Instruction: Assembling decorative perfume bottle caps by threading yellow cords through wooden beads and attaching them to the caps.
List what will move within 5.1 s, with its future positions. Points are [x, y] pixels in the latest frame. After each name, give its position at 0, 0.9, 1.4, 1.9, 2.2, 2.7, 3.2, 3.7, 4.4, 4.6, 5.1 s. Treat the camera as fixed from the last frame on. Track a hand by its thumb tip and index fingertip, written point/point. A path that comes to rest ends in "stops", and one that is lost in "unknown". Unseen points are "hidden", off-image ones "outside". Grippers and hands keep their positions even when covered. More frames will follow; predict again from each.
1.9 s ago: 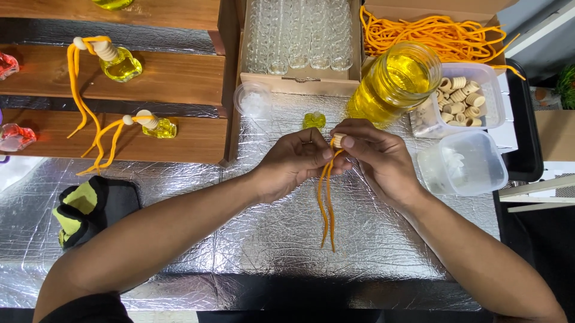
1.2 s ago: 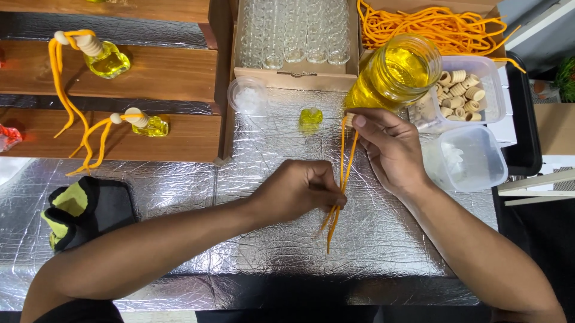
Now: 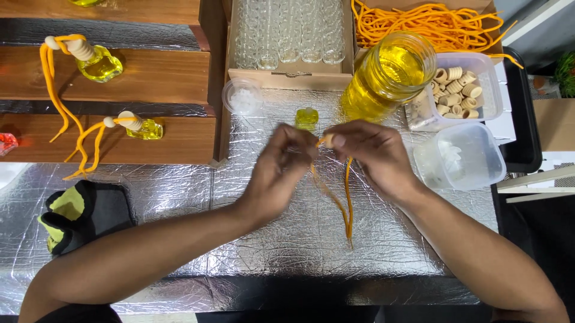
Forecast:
ribbed wooden cap: [330, 141] [322, 147] [322, 144] [327, 152] [338, 131] [344, 121] [347, 119] [352, 117] [337, 132] [345, 122] [335, 131]
orange-yellow cord: [346, 190] [344, 193] [344, 191] [337, 197] [325, 184] [342, 181] [343, 181] [352, 171] [339, 184] [343, 176] [346, 167]
small yellow perfume bottle: [306, 118] [306, 118] [306, 118] [306, 118] [306, 118] [306, 118] [306, 118] [306, 118] [305, 120] [314, 128] [327, 151]
left hand: [313, 159]/[315, 156] [313, 147]/[312, 147] [311, 143]/[311, 141] [325, 148]/[336, 136] [331, 165]/[344, 155] [343, 227]/[347, 222] [339, 236]/[339, 231] [342, 187]/[350, 192] [308, 129]/[309, 110] [317, 141]/[318, 122] [331, 160]/[333, 140]
right hand: [336, 136]/[328, 128] [325, 148]/[319, 135] [327, 148]/[319, 136] [334, 155]/[322, 137] [348, 132]/[339, 118] [351, 120]/[348, 108] [351, 116]/[348, 106] [359, 118]/[352, 108] [336, 137]/[335, 124] [342, 129]/[342, 116] [338, 135]/[333, 120]

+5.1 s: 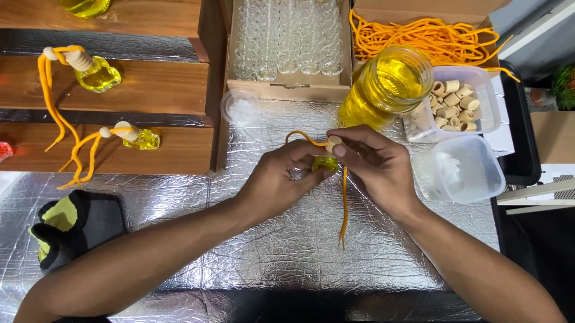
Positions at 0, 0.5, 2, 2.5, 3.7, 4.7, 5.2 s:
orange-yellow cord: [344, 179] [341, 176] [334, 186] [320, 188] [312, 183] [308, 179] [311, 176]
left hand: [329, 173]/[331, 153] [328, 166]/[321, 144] [321, 164]/[322, 146] [319, 164]/[322, 148] [321, 170]/[319, 137] [320, 164]/[320, 132] [321, 169]/[323, 137]
right hand: [335, 148]/[331, 132] [336, 149]/[334, 131] [339, 146]/[334, 134] [333, 153]/[339, 141] [332, 157]/[343, 134] [340, 149]/[353, 131] [344, 144]/[357, 129]

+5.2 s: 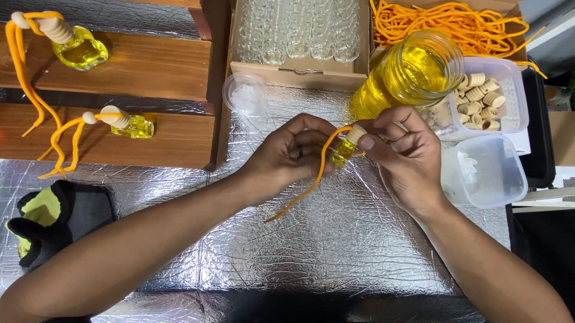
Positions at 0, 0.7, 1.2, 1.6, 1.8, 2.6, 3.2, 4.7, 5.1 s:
ribbed wooden cap: [357, 135] [350, 138] [347, 143] [342, 150] [350, 143] [355, 146] [348, 154] [351, 149] [358, 135]
orange-yellow cord: [321, 174] [311, 170] [315, 178] [322, 186] [307, 174] [311, 178] [316, 187] [321, 185] [323, 151]
small yellow perfume bottle: [342, 152] [338, 155] [335, 157] [331, 162] [339, 160] [340, 163] [337, 167] [338, 162] [344, 152]
left hand: [333, 167]/[336, 132] [325, 155]/[322, 123] [336, 172]/[331, 132] [337, 178]/[324, 133] [333, 156]/[343, 132] [332, 162]/[344, 154] [339, 182]/[324, 156] [342, 178]/[327, 162] [341, 168]/[334, 125]
right hand: [359, 141]/[374, 124] [353, 143]/[368, 126] [351, 151]/[366, 131] [345, 158]/[361, 137] [354, 150]/[367, 131] [356, 151]/[344, 134] [345, 161]/[335, 147] [344, 156]/[342, 148] [347, 143]/[352, 135]

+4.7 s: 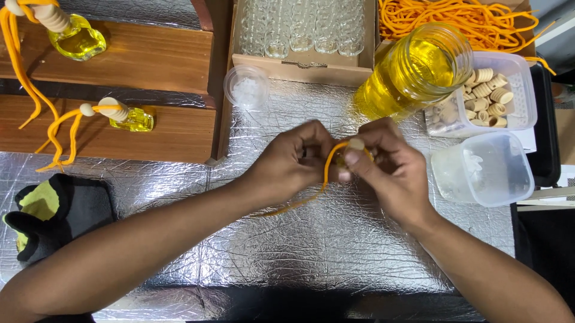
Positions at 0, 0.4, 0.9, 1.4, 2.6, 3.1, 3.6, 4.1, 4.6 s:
ribbed wooden cap: [356, 145] [362, 131] [328, 131] [324, 131] stops
orange-yellow cord: [324, 182] [327, 147] [339, 144] [341, 144] [332, 196] [332, 196] [332, 196] [332, 196] [338, 210]
small yellow perfume bottle: [342, 159] [347, 148] [322, 139] stops
left hand: [346, 175]/[331, 159] [345, 165]/[339, 121] [319, 149]/[323, 112] [318, 148]/[316, 114] [291, 153]/[321, 119] [287, 148]/[307, 152] [291, 146]/[305, 156] [293, 144]/[307, 154] [312, 180]/[337, 196]
right hand: [349, 153]/[346, 144] [351, 139]/[357, 131] [340, 151]/[340, 134] [375, 152]/[392, 129] [517, 85]/[511, 76] [480, 95]/[467, 101] [465, 99]/[445, 93] [473, 109]/[442, 99] [505, 161]/[496, 162]

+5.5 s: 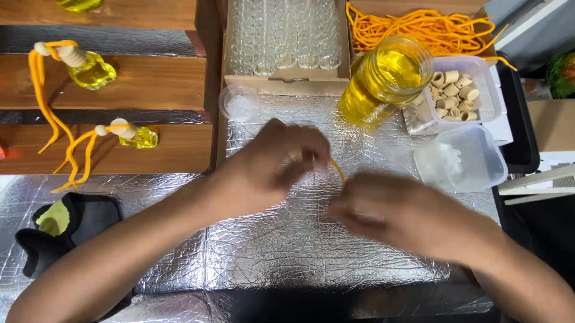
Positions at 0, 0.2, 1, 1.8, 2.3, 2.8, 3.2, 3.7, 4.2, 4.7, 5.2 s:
orange-yellow cord: [338, 170] [322, 156] [316, 170] [316, 173] [314, 175] [304, 177] [303, 178] [305, 177] [309, 161] [317, 163] [342, 150]
small wooden bead: hidden hidden hidden hidden hidden [324, 151] [321, 154] [329, 150] [323, 156] [322, 163] hidden
left hand: [300, 168]/[320, 174] [302, 121]/[301, 108] [312, 152]/[319, 148] [313, 153]/[320, 154] [312, 153]/[320, 152] [309, 153]/[319, 154] [309, 158]/[320, 148] [310, 158]/[318, 154] [312, 160]/[313, 138] [317, 167]/[323, 147] [321, 169]/[325, 161]
right hand: [341, 222]/[329, 214] [329, 151]/[332, 146] [318, 170]/[318, 164] [332, 157]/[324, 148] [325, 158]/[319, 151] [332, 156]/[329, 148] [329, 158]/[327, 149] [332, 154]/[330, 142] [327, 159]/[328, 144] [329, 158]/[327, 156] [375, 128]/[366, 130]

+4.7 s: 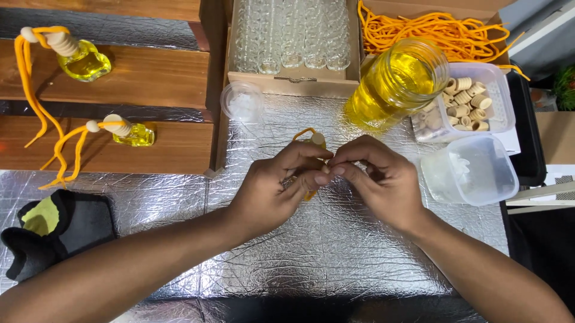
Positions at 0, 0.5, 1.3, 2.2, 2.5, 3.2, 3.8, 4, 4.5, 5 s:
ribbed wooden cap: [317, 139] [317, 139] hidden hidden [329, 170] [327, 171] [325, 170] [325, 170] [327, 164] [323, 172]
orange-yellow cord: [321, 168] [347, 155] [376, 209] [357, 150] [347, 138] [333, 145] [328, 139] [327, 140] [314, 130] [323, 142]
small yellow perfume bottle: [314, 145] [314, 145] [314, 145] [324, 182] [319, 182] [320, 178] [319, 176] [311, 180] [315, 171] [314, 186]
small wooden bead: [326, 169] hidden hidden hidden hidden [326, 165] [318, 158] [316, 155] [309, 149] hidden
left hand: [322, 173]/[329, 153] [325, 175]/[330, 167] [337, 208]/[346, 198] [335, 194]/[339, 171] [324, 179]/[333, 142] [319, 173]/[321, 148] [319, 163]/[325, 150] [320, 163]/[322, 155] [313, 153]/[312, 148] [319, 156]/[324, 154]
right hand: [334, 164]/[332, 161] [383, 134]/[374, 135] [350, 208]/[347, 194] [369, 140]/[359, 141] [375, 127]/[349, 135] [342, 163]/[330, 160] [315, 189]/[321, 164] [317, 179]/[321, 166] [320, 176]/[328, 158] [321, 175]/[329, 163]

